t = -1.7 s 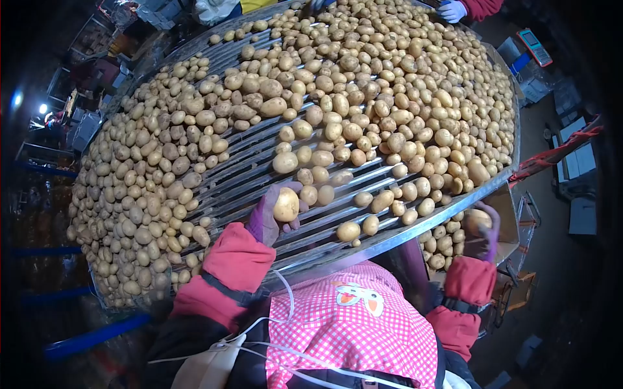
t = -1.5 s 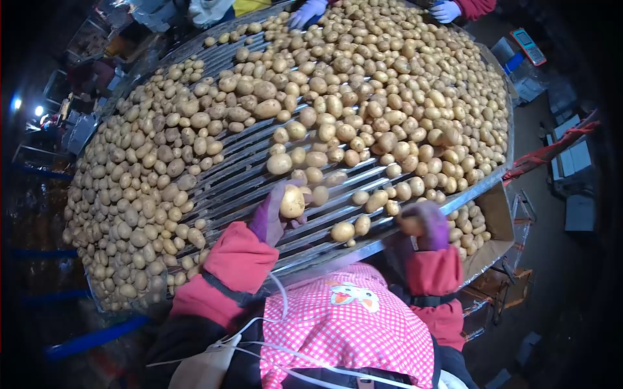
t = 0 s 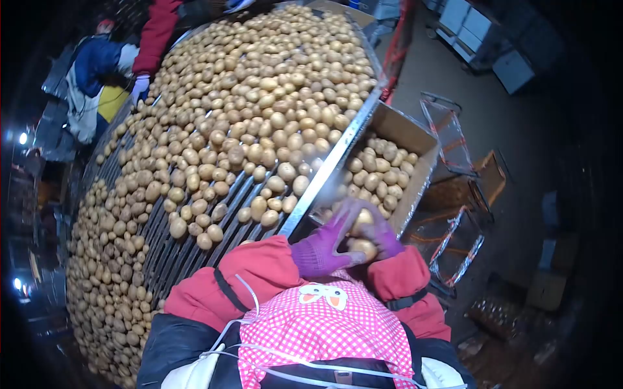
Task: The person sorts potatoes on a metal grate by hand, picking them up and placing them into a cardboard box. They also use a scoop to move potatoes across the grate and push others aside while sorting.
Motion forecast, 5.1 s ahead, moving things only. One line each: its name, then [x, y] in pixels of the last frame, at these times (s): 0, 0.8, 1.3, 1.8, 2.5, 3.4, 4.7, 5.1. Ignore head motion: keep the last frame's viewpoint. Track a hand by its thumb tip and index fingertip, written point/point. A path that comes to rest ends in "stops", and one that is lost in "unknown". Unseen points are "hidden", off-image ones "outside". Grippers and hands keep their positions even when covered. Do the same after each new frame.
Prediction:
green scoop: [170, 381] [170, 381] [170, 381] [170, 381] [170, 381] [170, 381] [172, 355] [106, 237]
yellow potato: [178, 228] [178, 228] [178, 223] [182, 227] [405, 246] hidden hidden hidden
yellow potato: hidden hidden hidden [209, 203] [389, 257] hidden hidden hidden
left hand: [357, 253]/[359, 206] [167, 255]/[153, 241] [186, 236]/[176, 215] [186, 231]/[174, 220] [364, 262]/[373, 221] [212, 298]/[187, 286] [162, 366]/[151, 371] [115, 273]/[98, 259]
right hand: [366, 228]/[362, 201] [239, 197]/[220, 185] [229, 216]/[209, 200] [212, 212]/[206, 193] [418, 260]/[388, 238] [304, 177]/[297, 169] [180, 331]/[182, 330] [199, 237]/[200, 238]

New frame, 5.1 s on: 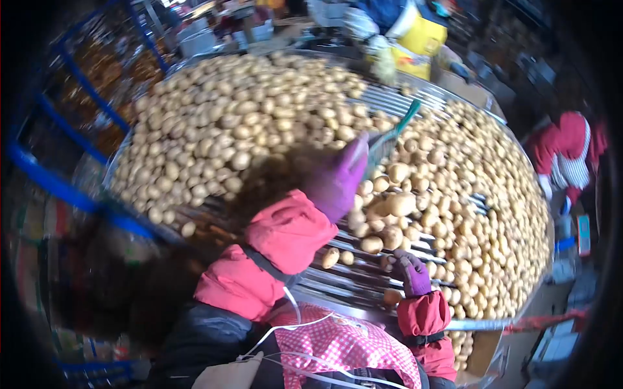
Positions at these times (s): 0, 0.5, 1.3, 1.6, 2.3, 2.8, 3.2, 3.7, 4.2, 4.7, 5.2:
green scoop: [380, 151] [310, 209] [151, 204] [191, 189] [359, 161] [446, 175] [322, 168] [198, 229] [221, 215] [171, 171] [307, 126]
left hand: [349, 175]/[362, 150] [371, 237]/[386, 225] [185, 228]/[162, 210] [203, 220]/[181, 190] [340, 192]/[327, 151] [424, 203]/[429, 161] [275, 205]/[270, 168] [163, 247]/[152, 231] [223, 250]/[209, 219] [194, 194]/[174, 176] [310, 156]/[302, 130]
right hand: [402, 257]/[395, 253] [406, 253]/[410, 224] [205, 236]/[207, 236] [222, 239]/[228, 229] [336, 232]/[350, 224] [405, 233]/[409, 233] [336, 248]/[338, 233] [256, 265]/[259, 251] [281, 261]/[284, 256] [226, 214]/[232, 211] [318, 197]/[327, 196]

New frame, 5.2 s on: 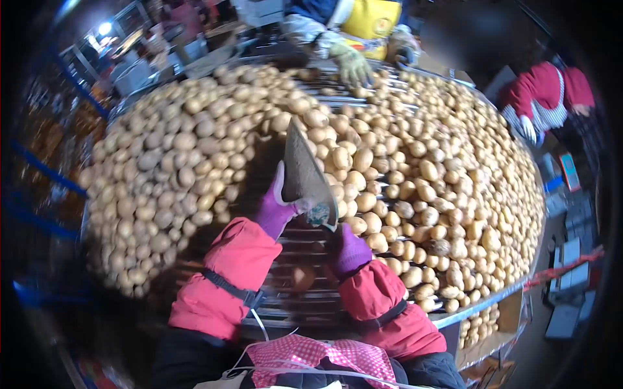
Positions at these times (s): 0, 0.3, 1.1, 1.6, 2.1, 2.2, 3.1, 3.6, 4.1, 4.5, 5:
green scoop: [309, 175] [419, 174] [190, 289] [186, 215] [338, 158] [391, 169] [183, 294] [137, 285] [141, 266] [232, 212] [312, 241]
left hand: [312, 202]/[285, 165] [413, 209]/[401, 157] [210, 323]/[168, 304] [198, 239]/[164, 213] [338, 198]/[311, 148] [384, 218]/[368, 159] [194, 352]/[162, 331] [150, 312]/[121, 299] [152, 291]/[128, 275] [224, 244]/[202, 213] [304, 321]/[305, 274]
right hand: [328, 240]/[338, 236] [401, 244]/[405, 235] [252, 309]/[243, 297] [224, 254]/[224, 243] [346, 231]/[346, 218] [375, 250]/[380, 230] [207, 296]/[196, 278] [196, 287]/[188, 273] [187, 288]/[180, 277] [266, 269]/[263, 259] [358, 306]/[352, 287]

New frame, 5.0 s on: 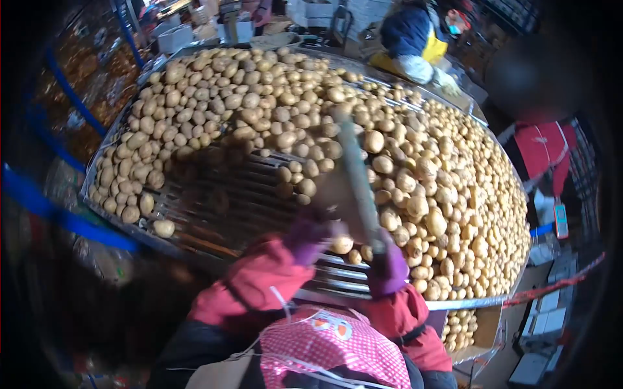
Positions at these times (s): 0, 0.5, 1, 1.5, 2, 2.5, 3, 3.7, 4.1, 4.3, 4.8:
green scoop: [352, 185] [214, 217] [195, 208] stops
large oval potato: hidden hidden hidden hidden [429, 181] [479, 342] hidden hidden hidden hidden hidden
large round potato: hidden hidden [423, 176] [449, 200] [474, 226] [481, 356] hidden hidden hidden hidden hidden
long potato: hidden hidden [439, 219] [451, 232] [464, 248] [469, 363] hidden hidden hidden hidden hidden
yellow potato: hidden hidden hidden hidden hidden hidden hidden [488, 244] [487, 264] [485, 280] [482, 348]
round potato: hidden hidden hidden hidden hidden hidden hidden hidden [470, 228] [492, 263] [492, 337]
left hand: [344, 237]/[347, 204] [183, 223]/[177, 211] [300, 219]/[286, 190] [391, 187]/[399, 166] [421, 166]/[433, 181] [495, 331]/[497, 320] [482, 311]/[483, 299] [448, 206]/[455, 186] [446, 205]/[450, 186] [445, 202]/[451, 186] [430, 193]/[439, 179]
right hand: [374, 255]/[374, 234] [319, 260]/[315, 240] [435, 232]/[442, 206] [422, 182]/[426, 165] [489, 232]/[468, 212] [488, 367]/[484, 346] outside [482, 238]/[483, 235] [468, 237]/[473, 222] [494, 269]/[490, 257] [489, 338]/[498, 328]

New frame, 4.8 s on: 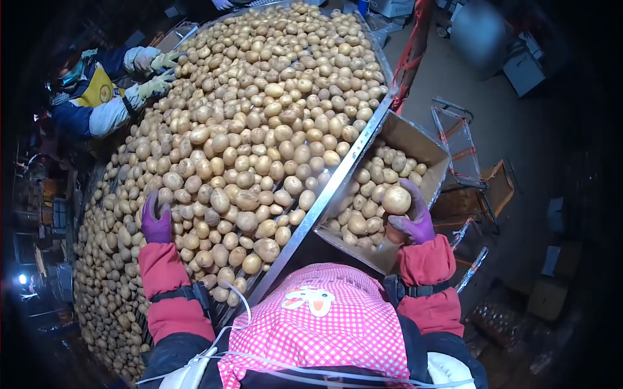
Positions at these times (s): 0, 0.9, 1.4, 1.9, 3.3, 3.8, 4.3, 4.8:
round potato: hidden hidden hidden hidden [230, 105] [219, 115] hidden hidden
left hand: [166, 206]/[156, 192] [165, 206]/[155, 193] [163, 205]/[153, 193] [161, 203]/[151, 191] [159, 202]/[149, 191] [159, 204]/[149, 191] [165, 202]/[156, 189] [188, 240]/[176, 221]
right hand: [388, 214]/[397, 175] [441, 196]/[440, 189] [217, 156]/[204, 140] [210, 103]/[210, 88] [218, 95]/[219, 98] [222, 128]/[216, 105] [336, 172]/[340, 150] [236, 183]/[228, 169]

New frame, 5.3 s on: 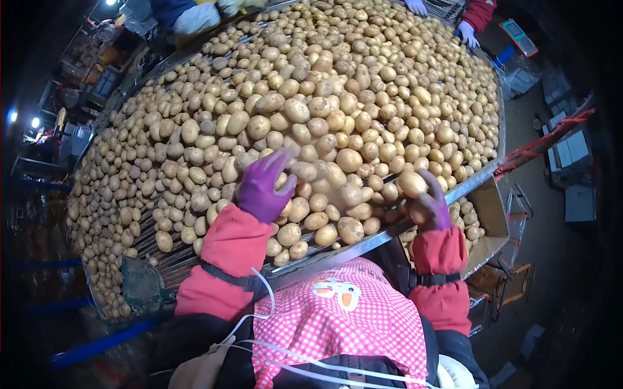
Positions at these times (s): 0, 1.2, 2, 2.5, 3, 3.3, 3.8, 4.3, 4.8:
oval potato: [412, 184] [478, 251] hidden hidden hidden hidden hidden hidden hidden
round potato: hidden hidden hidden [362, 181] [423, 217] [411, 247] [471, 328] hidden hidden
large oval potato: hidden hidden hidden hidden [372, 165] [412, 212] [482, 318] hidden hidden
blemished round potato: [349, 230] [349, 230] [349, 230] [349, 230] [349, 230] [349, 230] [349, 230] [349, 230] [408, 215]
left hand: [299, 184]/[300, 157] [440, 215]/[439, 221] [252, 223]/[240, 203] [331, 191]/[337, 172] [377, 156]/[377, 170] [414, 193]/[415, 197] [393, 198]/[394, 194] [242, 197]/[232, 175] [323, 222]/[331, 204]
right hand: [419, 194]/[417, 169] [490, 250]/[483, 238] [351, 172]/[348, 154] [357, 189]/[367, 166] [425, 203]/[420, 192] [426, 227]/[414, 196] [481, 327]/[484, 319] [370, 232]/[378, 223] [421, 216]/[405, 199]

